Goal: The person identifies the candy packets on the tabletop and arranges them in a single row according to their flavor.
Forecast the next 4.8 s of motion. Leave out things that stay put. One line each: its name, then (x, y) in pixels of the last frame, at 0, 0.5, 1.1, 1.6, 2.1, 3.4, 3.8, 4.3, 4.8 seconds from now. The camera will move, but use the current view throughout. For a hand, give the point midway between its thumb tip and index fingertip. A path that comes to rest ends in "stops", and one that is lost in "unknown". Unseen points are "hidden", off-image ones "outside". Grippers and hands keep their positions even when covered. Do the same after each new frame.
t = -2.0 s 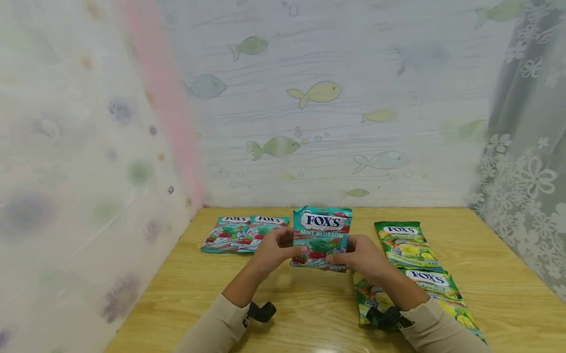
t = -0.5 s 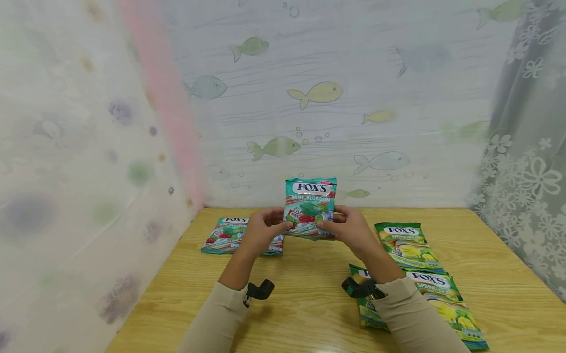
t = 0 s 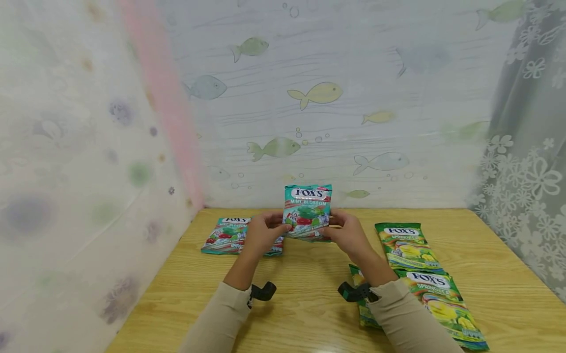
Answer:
teal Fox's Mint Blossom candy packet: (307, 212) (305, 222) (305, 233) (303, 237) stops
left hand: (286, 219) (285, 227) (285, 235) (285, 238) (285, 239) (286, 243) stops
right hand: (319, 219) (319, 228) (320, 236) (319, 240) stops

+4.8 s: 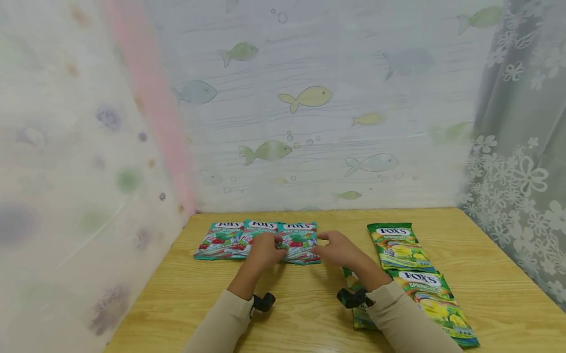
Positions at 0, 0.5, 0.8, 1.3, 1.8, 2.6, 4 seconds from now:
left hand: (284, 247) (300, 240) (316, 237) (344, 231) (371, 236) (386, 250) (388, 249)
right hand: (311, 242) (329, 238) (345, 236) (367, 229) (386, 225) (416, 230) (409, 230)

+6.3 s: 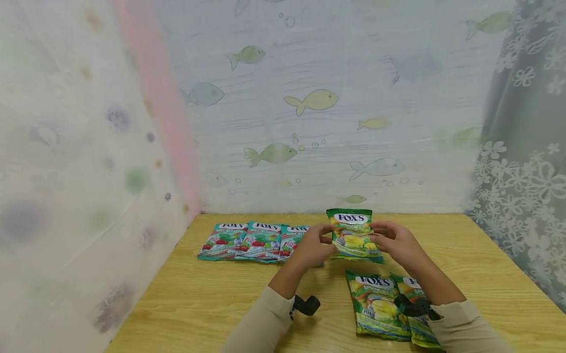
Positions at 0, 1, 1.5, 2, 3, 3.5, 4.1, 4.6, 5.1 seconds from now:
green Fox's Spring Tea candy packet: (353, 234) (342, 243) stops
left hand: (335, 236) (324, 242) (324, 249) (323, 250) (324, 250) (330, 252) (346, 274) (348, 283) (351, 285)
right hand: (366, 229) (354, 234) (352, 238) (351, 241) (359, 240) (366, 251) (368, 260) (369, 266) (367, 266)

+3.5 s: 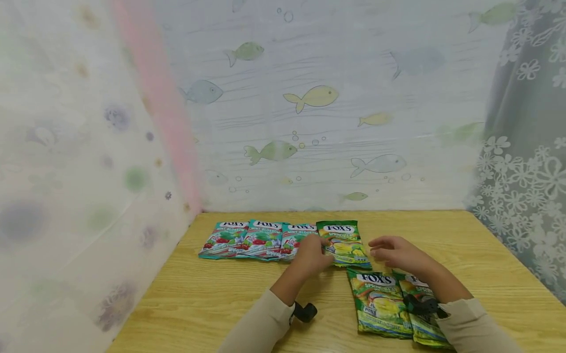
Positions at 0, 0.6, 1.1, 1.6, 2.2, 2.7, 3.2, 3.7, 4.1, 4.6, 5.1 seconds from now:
green Fox's Spring Tea candy packet: (379, 302) (379, 302) (379, 302) (379, 301) (380, 300) (378, 300) (376, 296) (374, 291) (371, 286) (369, 281) (367, 275)
left hand: (331, 250) (347, 272) (349, 281) (352, 283) (352, 282) (350, 280) (347, 276) (346, 269) (344, 264) (340, 260) (338, 257)
right hand: (367, 248) (369, 258) (370, 264) (368, 263) (367, 261) (367, 260) (365, 258) (366, 254) (367, 250) stops

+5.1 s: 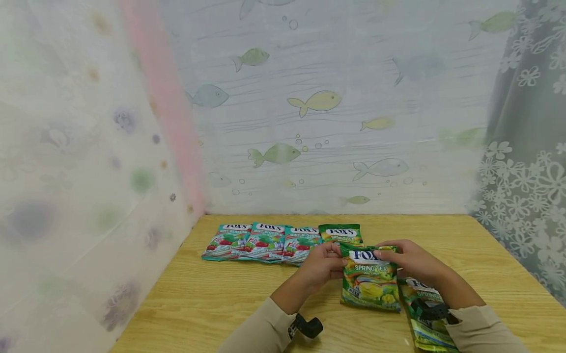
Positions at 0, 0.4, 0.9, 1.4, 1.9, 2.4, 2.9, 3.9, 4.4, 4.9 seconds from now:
green Fox's Spring Tea candy packet: (370, 277) (369, 271) (367, 264) (368, 257) (370, 252) (368, 244) (375, 228) (386, 224) (389, 231) (388, 239)
left hand: (341, 259) (339, 255) (337, 251) (338, 242) (346, 249) (344, 240) (350, 228) (360, 225) (364, 232) (365, 240)
right hand: (371, 250) (376, 262) (373, 263) (376, 258) (380, 255) (379, 244) (398, 226) (408, 221) (408, 225) (406, 233)

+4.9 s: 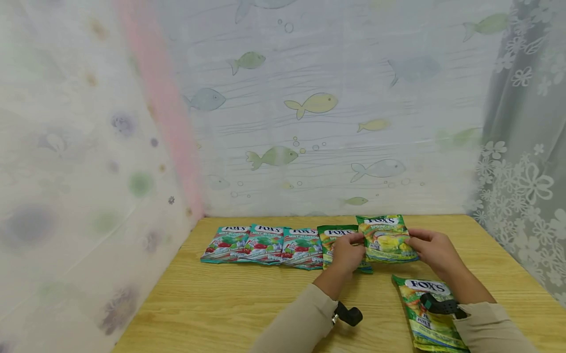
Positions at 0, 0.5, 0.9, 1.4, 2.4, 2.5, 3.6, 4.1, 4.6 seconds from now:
green Fox's Spring Tea candy packet: (386, 239) (387, 243) (387, 246) (388, 249) stops
left hand: (363, 241) (363, 244) (365, 245) (365, 246) (365, 248) (365, 248) (373, 251) (384, 266) (393, 278)
right hand: (403, 233) (403, 236) (402, 239) (403, 241) (402, 247) (402, 247) (404, 247) (417, 253) (437, 264)

